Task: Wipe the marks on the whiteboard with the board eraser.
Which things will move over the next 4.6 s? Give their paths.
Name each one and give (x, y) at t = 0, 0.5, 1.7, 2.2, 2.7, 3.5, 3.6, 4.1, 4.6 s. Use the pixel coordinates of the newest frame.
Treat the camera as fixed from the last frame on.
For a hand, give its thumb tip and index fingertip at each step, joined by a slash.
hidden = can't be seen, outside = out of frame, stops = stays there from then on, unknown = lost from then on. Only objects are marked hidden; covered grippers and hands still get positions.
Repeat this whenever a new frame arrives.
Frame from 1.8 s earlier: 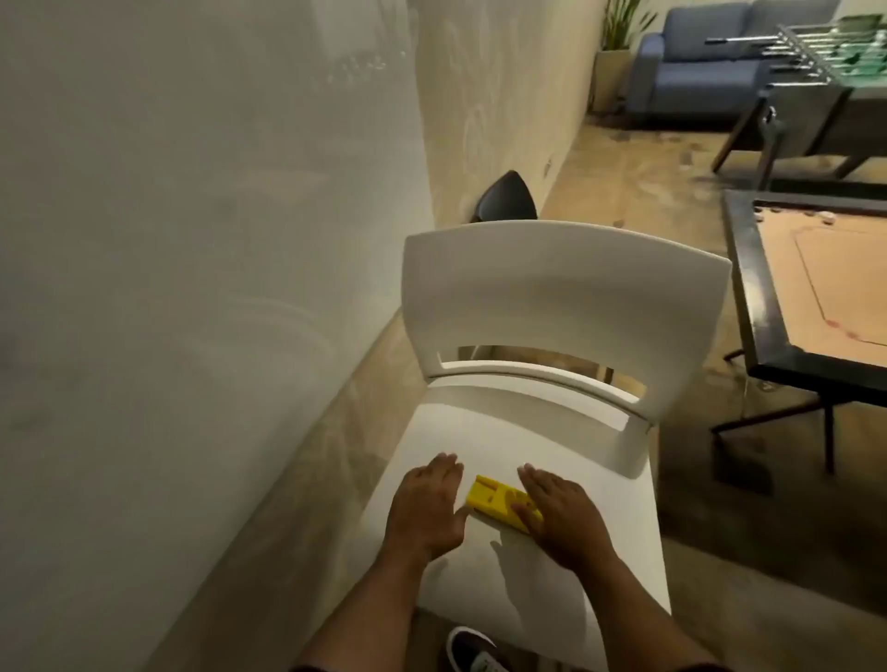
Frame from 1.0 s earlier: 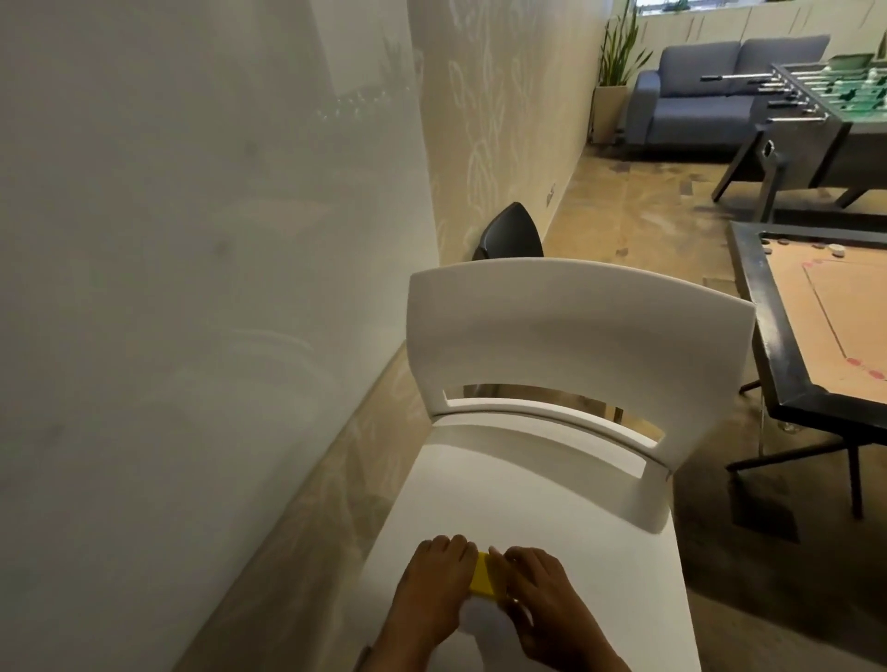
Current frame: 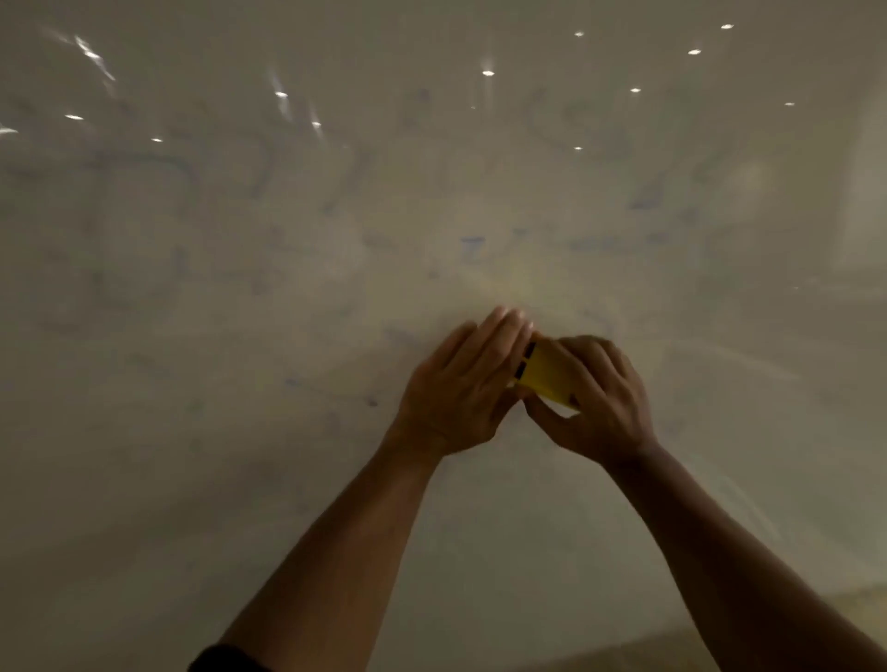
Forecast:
yellow board eraser: (546, 369) (273, 194) outside (32, 221) (61, 186) (52, 139) (45, 165) (116, 148) (247, 73)
left hand: (521, 375)/(516, 317) (98, 247)/(15, 172) outside outside outside outside outside (36, 200)/outside (71, 181)/outside
right hand: (528, 384)/(549, 338) (274, 207)/(267, 154) outside (53, 217)/(13, 191) (93, 207)/(45, 172) (89, 185)/(24, 130) (91, 174)/(25, 125) (151, 188)/(98, 142) (264, 100)/(248, 39)

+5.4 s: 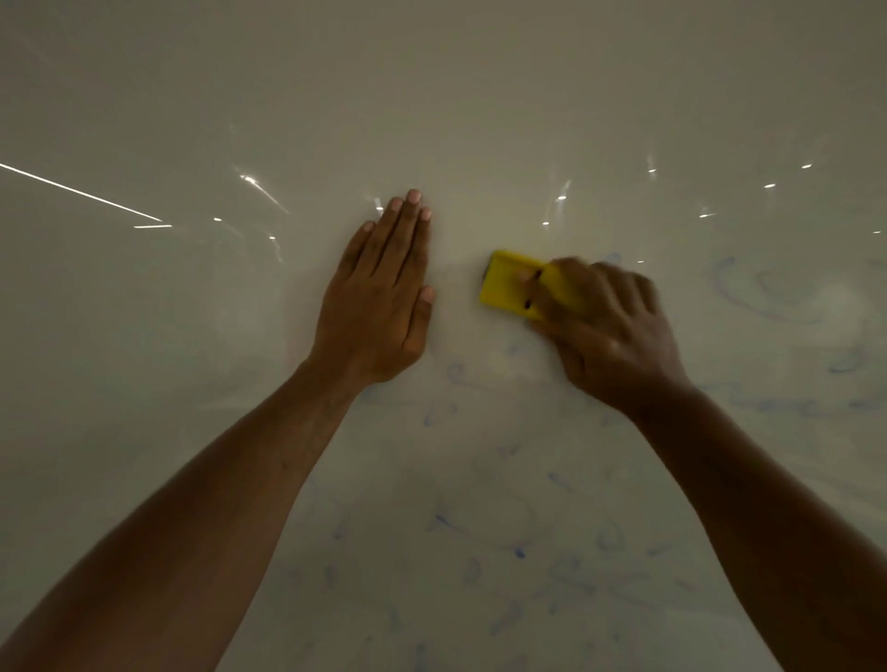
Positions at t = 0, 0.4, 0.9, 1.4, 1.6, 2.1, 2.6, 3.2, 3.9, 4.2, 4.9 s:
yellow board eraser: (535, 291) (599, 270) (529, 344) (626, 275) (614, 295) (738, 278) (808, 280) (805, 307) (858, 343) (827, 381) (798, 432)
left hand: (421, 280)/(415, 208) (433, 276)/(427, 203) (465, 265)/(467, 197) (492, 256)/(495, 188) (500, 253)/(500, 185) (594, 265)/(597, 200) (649, 264)/(657, 197) (694, 276)/(716, 208) (751, 294)/(784, 230) (754, 295)/(790, 232) (772, 299)/(808, 239)
right hand: (550, 308)/(539, 275) (596, 297)/(595, 264) (560, 344)/(538, 317) (622, 303)/(618, 262) (626, 322)/(608, 285) (709, 323)/(710, 274) (793, 312)/(799, 265) (817, 337)/(814, 290) outside (843, 410)/(831, 364) (838, 455)/(834, 408)

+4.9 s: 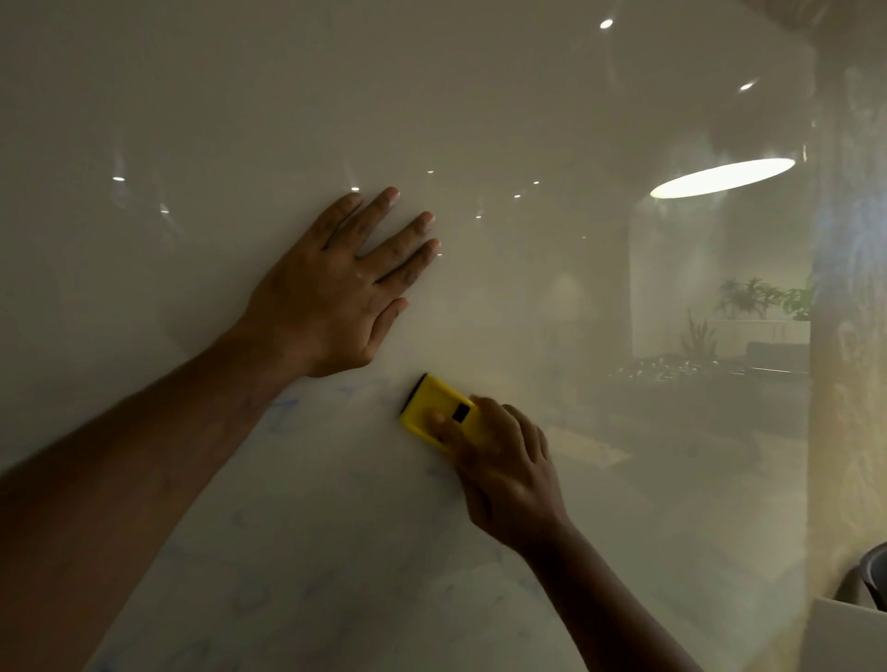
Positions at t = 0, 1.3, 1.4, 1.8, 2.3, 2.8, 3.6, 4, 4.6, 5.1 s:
yellow board eraser: (448, 418) (528, 359) (544, 381) (417, 391) (379, 360) (213, 427) (68, 392) outside outside outside
left hand: (403, 288)/(429, 226) (400, 293)/(422, 231) (397, 298)/(423, 238) (339, 298)/(379, 247) (234, 289)/(272, 225) (74, 286)/(120, 208) outside outside outside outside
right hand: (480, 434)/(469, 392) (514, 393)/(524, 349) (501, 415)/(514, 369) (401, 450)/(391, 400) (379, 404)/(370, 353) (215, 500)/(176, 444) (73, 461)/(22, 395) outside outside outside

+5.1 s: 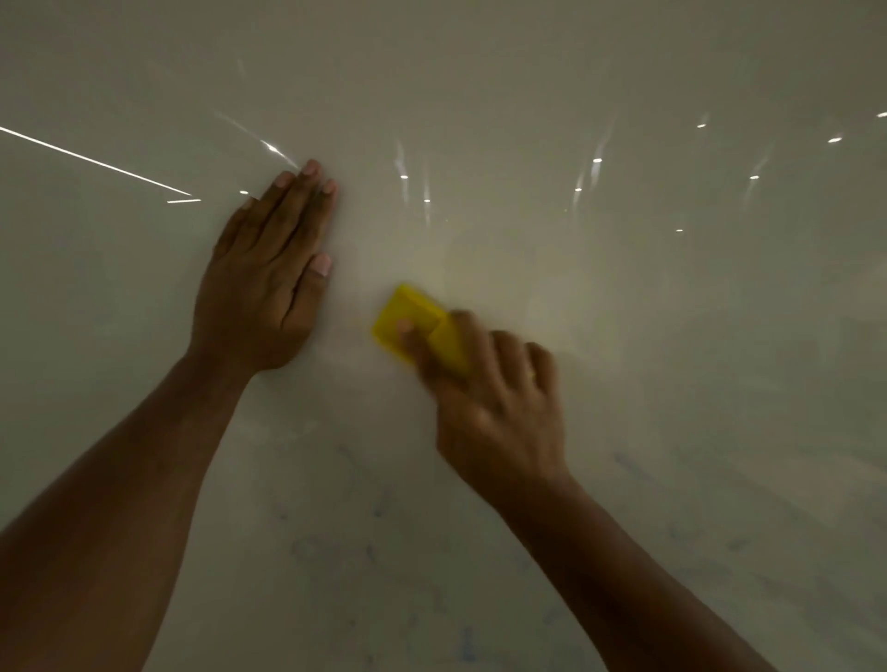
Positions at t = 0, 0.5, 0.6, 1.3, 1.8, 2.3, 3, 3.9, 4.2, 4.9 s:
yellow board eraser: (425, 334) (409, 299) (354, 391) (346, 379) (344, 343) (292, 490) (345, 480) (524, 459) (596, 465) (646, 494)
left hand: (315, 249)/(314, 181) (297, 259)/(306, 188) (296, 259)/(301, 190) (245, 280)/(242, 214) (200, 394)/(177, 338) (195, 429)/(170, 374) (196, 434)/(166, 377) (376, 408)/(358, 339) (447, 390)/(451, 318) (534, 375)/(554, 303)
right hand: (452, 371)/(416, 322) (424, 362)/(379, 317) (399, 404)/(339, 376) (400, 380)/(349, 352) (380, 380)/(335, 328) (342, 479)/(287, 456) (352, 519)/(308, 491) (547, 491)/(512, 454) (598, 508)/(568, 460) (647, 561)/(613, 517)

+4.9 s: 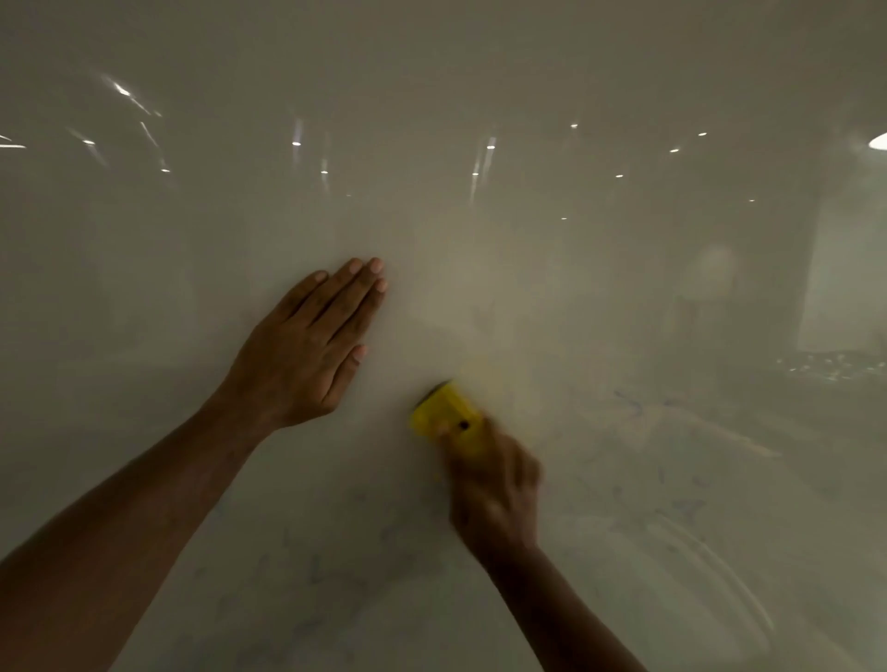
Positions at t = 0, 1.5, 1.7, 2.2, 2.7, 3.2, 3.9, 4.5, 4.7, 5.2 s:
yellow board eraser: (455, 425) (638, 415) (724, 413) (677, 416) (745, 491) (658, 475) (665, 490) (602, 506) (615, 498) (571, 502)
left hand: (360, 333)/(374, 271) (575, 368)/(603, 317) (586, 369)/(615, 319) (625, 379)/(652, 334) (673, 402)/(709, 362) (674, 402)/(712, 359) (677, 416)/(707, 372) (644, 428)/(680, 394) (603, 424)/(639, 406) (473, 401)/(506, 373)
right hand: (454, 477)/(427, 445) (627, 447)/(637, 406) (691, 424)/(739, 393) (681, 444)/(697, 403) (708, 509)/(754, 474) (666, 500)/(686, 460) (637, 510)/(668, 476) (584, 533)/(594, 489) (591, 525)/(613, 481) (542, 526)/(559, 485)

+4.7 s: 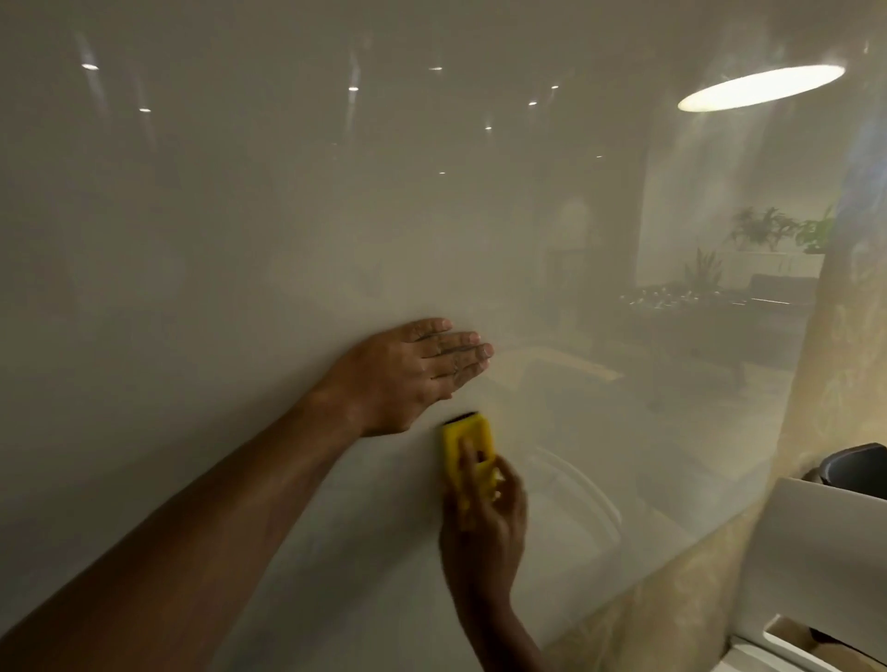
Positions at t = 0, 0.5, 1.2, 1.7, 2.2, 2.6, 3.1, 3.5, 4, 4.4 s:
yellow board eraser: (470, 457) (423, 472) (324, 477) (170, 537) (82, 536) outside outside outside outside outside
left hand: (448, 384)/(485, 358) (283, 382)/(324, 341) (151, 400)/(202, 345) (24, 401)/(64, 319) outside outside outside outside outside outside
right hand: (450, 489)/(465, 441) (396, 503)/(408, 457) (308, 513)/(314, 460) (179, 606)/(104, 577) (132, 575)/(41, 551) outside outside outside outside outside

